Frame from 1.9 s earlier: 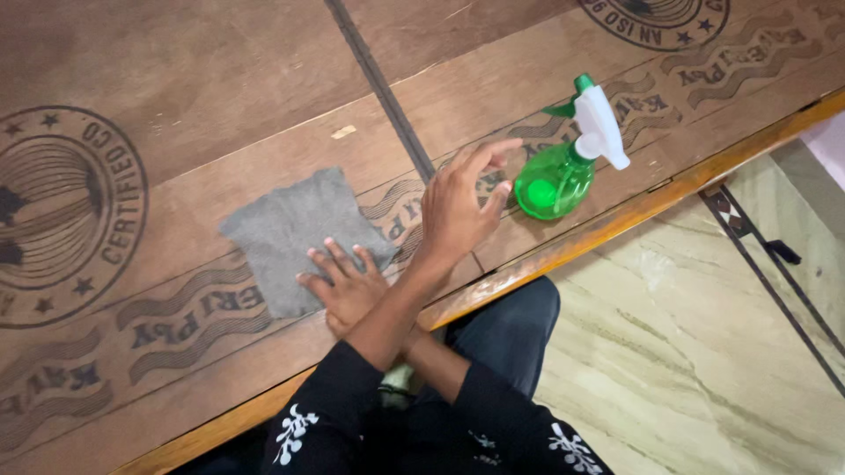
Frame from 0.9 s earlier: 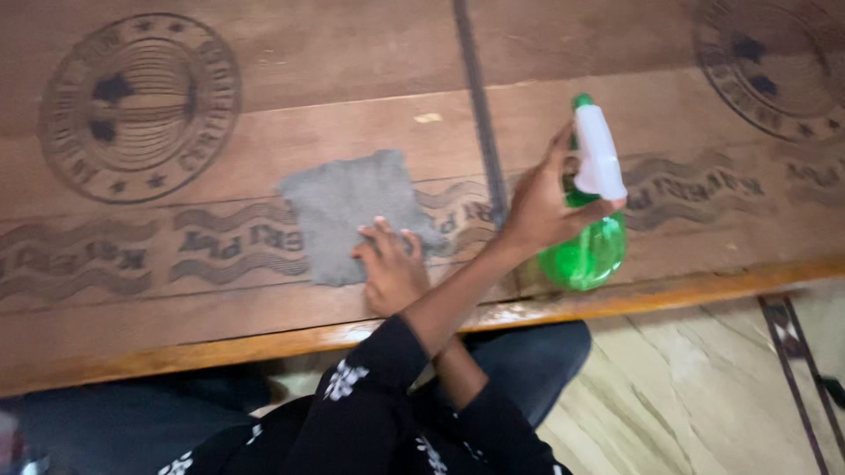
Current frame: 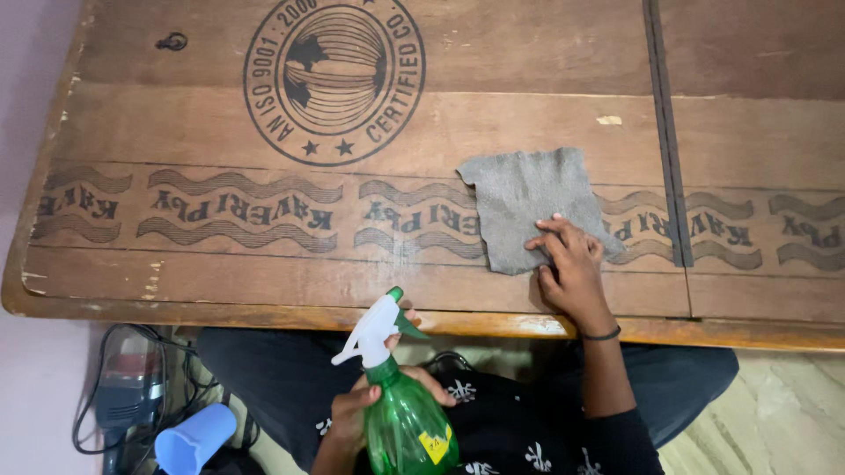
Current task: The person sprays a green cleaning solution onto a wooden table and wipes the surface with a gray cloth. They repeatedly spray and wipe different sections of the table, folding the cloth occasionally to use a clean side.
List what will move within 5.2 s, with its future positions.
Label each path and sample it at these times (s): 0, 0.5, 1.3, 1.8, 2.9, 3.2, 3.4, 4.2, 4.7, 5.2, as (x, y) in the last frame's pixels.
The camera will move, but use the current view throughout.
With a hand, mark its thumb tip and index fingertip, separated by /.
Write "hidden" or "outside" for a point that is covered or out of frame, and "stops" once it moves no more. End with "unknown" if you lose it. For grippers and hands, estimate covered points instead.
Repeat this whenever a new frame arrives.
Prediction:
green spray bottle: (395, 393) (400, 330) (372, 326) (377, 285) (418, 290) (417, 299) (389, 303) (290, 325) (276, 323) (285, 327)
left hand: (377, 387)/(435, 359) (396, 319)/(409, 275) (369, 323)/(383, 263) (379, 302)/(368, 216) (443, 299)/(453, 246) (455, 317)/(463, 291) (440, 301)/(444, 279) (340, 301)/(326, 285) (293, 302)/(307, 261) (301, 304)/(301, 291)

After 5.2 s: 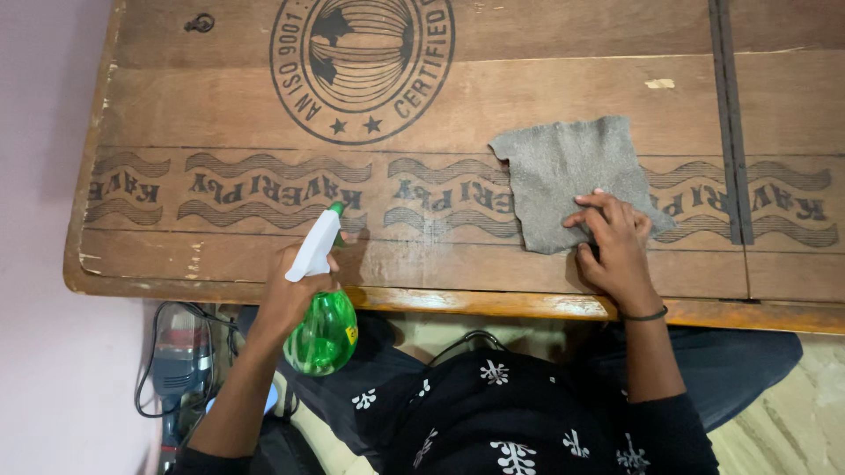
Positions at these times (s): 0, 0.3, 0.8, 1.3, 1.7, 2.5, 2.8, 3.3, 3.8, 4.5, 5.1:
green spray bottle: (319, 305) (322, 307) (332, 307) (346, 317) (349, 317) (332, 318) (305, 335) (307, 364) (327, 369) (448, 368) (426, 361)
gray cloth: (577, 182) (576, 184) (576, 184) (577, 183) (575, 183) (576, 186) (573, 187) (575, 182) (581, 177) (730, 193) (735, 192)
left hand: (334, 283)/(333, 270) (331, 293)/(327, 273) (350, 282)/(352, 261) (371, 290)/(380, 225) (370, 294)/(361, 211) (338, 296)/(293, 213) (305, 311)/(244, 239) (315, 338)/(281, 259) (337, 344)/(314, 268) (468, 350)/(467, 281) (440, 344)/(431, 275)
right hand: (583, 249)/(569, 226) (583, 249)/(571, 225) (582, 251)/(571, 225) (583, 250)/(571, 227) (583, 250)/(571, 227) (584, 253)/(572, 230) (584, 253)/(570, 230) (583, 248)/(570, 224) (589, 244)/(576, 220) (679, 254)/(696, 226) (683, 251)/(699, 225)

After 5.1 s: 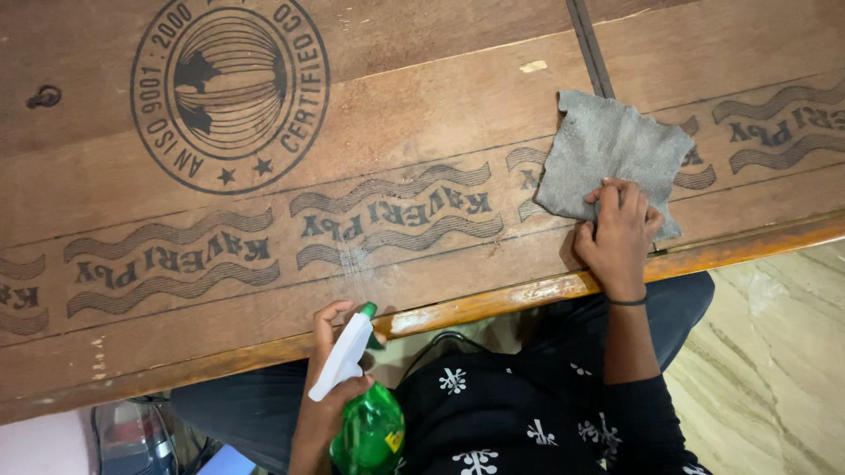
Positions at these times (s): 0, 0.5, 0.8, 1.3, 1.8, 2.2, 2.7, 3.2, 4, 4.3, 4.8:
green spray bottle: (359, 404) (348, 406) (339, 401) (336, 417) (339, 426) (342, 418) (347, 422) (324, 390) (321, 388) stops
gray cloth: (615, 164) (621, 164) (620, 160) (618, 159) (620, 162) (621, 163) (623, 163) (561, 185) (475, 164) (446, 164) (434, 256)
left hand: (369, 383)/(349, 312) (358, 391)/(340, 313) (334, 388)/(313, 349) (331, 412)/(349, 348) (334, 415)/(360, 363) (335, 412)/(355, 362) (341, 416)/(364, 367) (322, 383)/(327, 326) (321, 376)/(314, 324) (322, 376)/(315, 327) (315, 384)/(312, 333)
right hand: (586, 226)/(594, 200) (591, 228)/(599, 202) (591, 226)/(600, 199) (589, 224)/(597, 196) (592, 227)/(599, 199) (592, 225)/(599, 199) (594, 226)/(601, 200) (504, 220)/(514, 171) (455, 196)/(450, 149) (422, 207)/(413, 159) (448, 322)/(411, 282)

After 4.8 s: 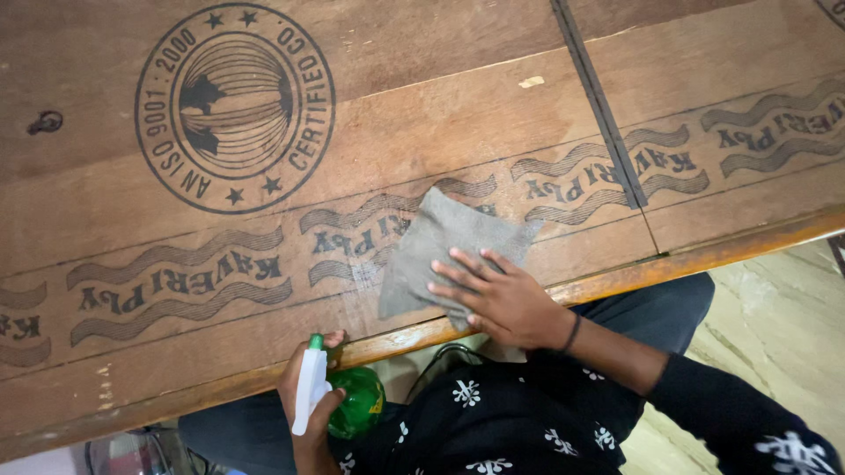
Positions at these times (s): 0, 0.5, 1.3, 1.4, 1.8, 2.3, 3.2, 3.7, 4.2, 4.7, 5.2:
green spray bottle: (341, 393) (347, 399) (352, 396) (354, 393) (352, 391) (358, 393) (359, 394) stops
gray cloth: (452, 257) (411, 115) (481, 241) (559, 186) (538, 77) (344, 189) (492, 260) (445, 186) (409, 77) (405, 173) (625, 211)
left hand: (338, 391)/(332, 339) (356, 396)/(351, 350) (363, 398)/(355, 359) (363, 400)/(357, 358) (362, 397)/(356, 352) (366, 397)/(356, 353) (370, 391)/(360, 353) (371, 395)/(362, 356) (377, 397)/(371, 361) (377, 401)/(367, 357) (375, 395)/(363, 352)
right hand: (468, 320)/(431, 283) (391, 145)/(381, 103) (508, 293)/(480, 258) (570, 236)/(555, 195) (505, 117)/(520, 80) (364, 243)/(333, 216) (491, 329)/(468, 275) (425, 234)/(410, 186) (381, 117)/(373, 74) (414, 232)/(385, 200) (638, 268)/(608, 229)

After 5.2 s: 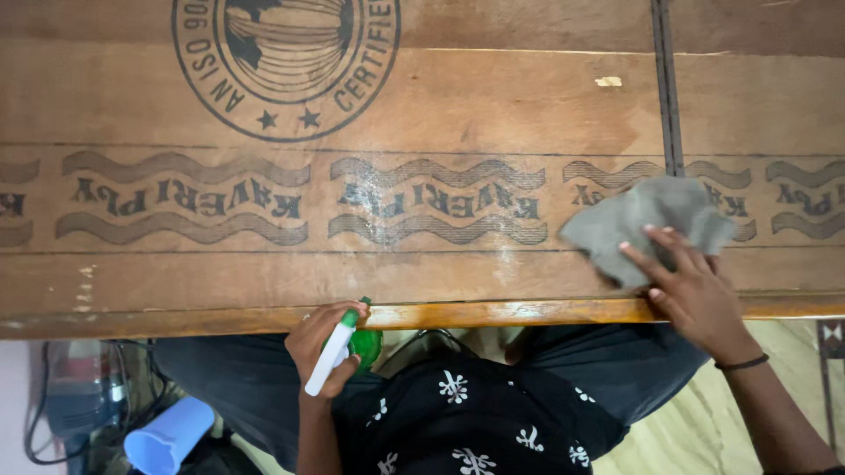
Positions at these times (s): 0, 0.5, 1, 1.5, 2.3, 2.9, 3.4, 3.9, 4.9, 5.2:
gray cloth: (647, 230) (469, 249) (316, 202) (369, 232) (635, 228) (409, 236) (345, 140) (620, 66) (509, 228) (473, 174)
right hand: (641, 287)/(626, 242) (464, 321)/(435, 271) (324, 261)/(275, 226) (412, 292)/(353, 268) (628, 290)/(600, 255) (406, 302)/(360, 283) (331, 188)/(292, 155) (585, 81)/(597, 39) (475, 285)/(469, 225) (441, 220)/(433, 163)

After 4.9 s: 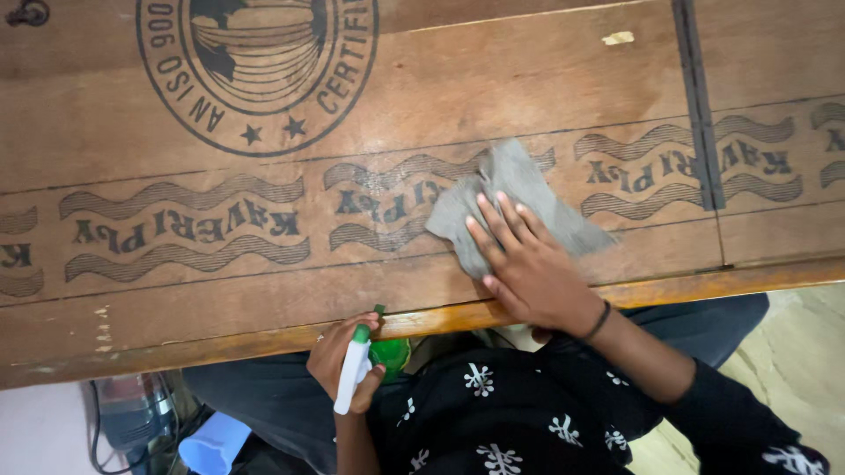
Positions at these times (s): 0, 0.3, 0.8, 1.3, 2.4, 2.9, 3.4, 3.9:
gray cloth: (515, 215) (470, 159) (410, 50) (408, 135) (502, 237) (375, 173) (402, 61) (673, 73)
right hand: (484, 279)/(471, 217) (441, 213)/(425, 152) (366, 73)/(369, 25) (398, 187)/(365, 143) (466, 281)/(447, 220) (350, 225)/(317, 164) (370, 90)/(357, 27) (646, 73)/(681, 27)

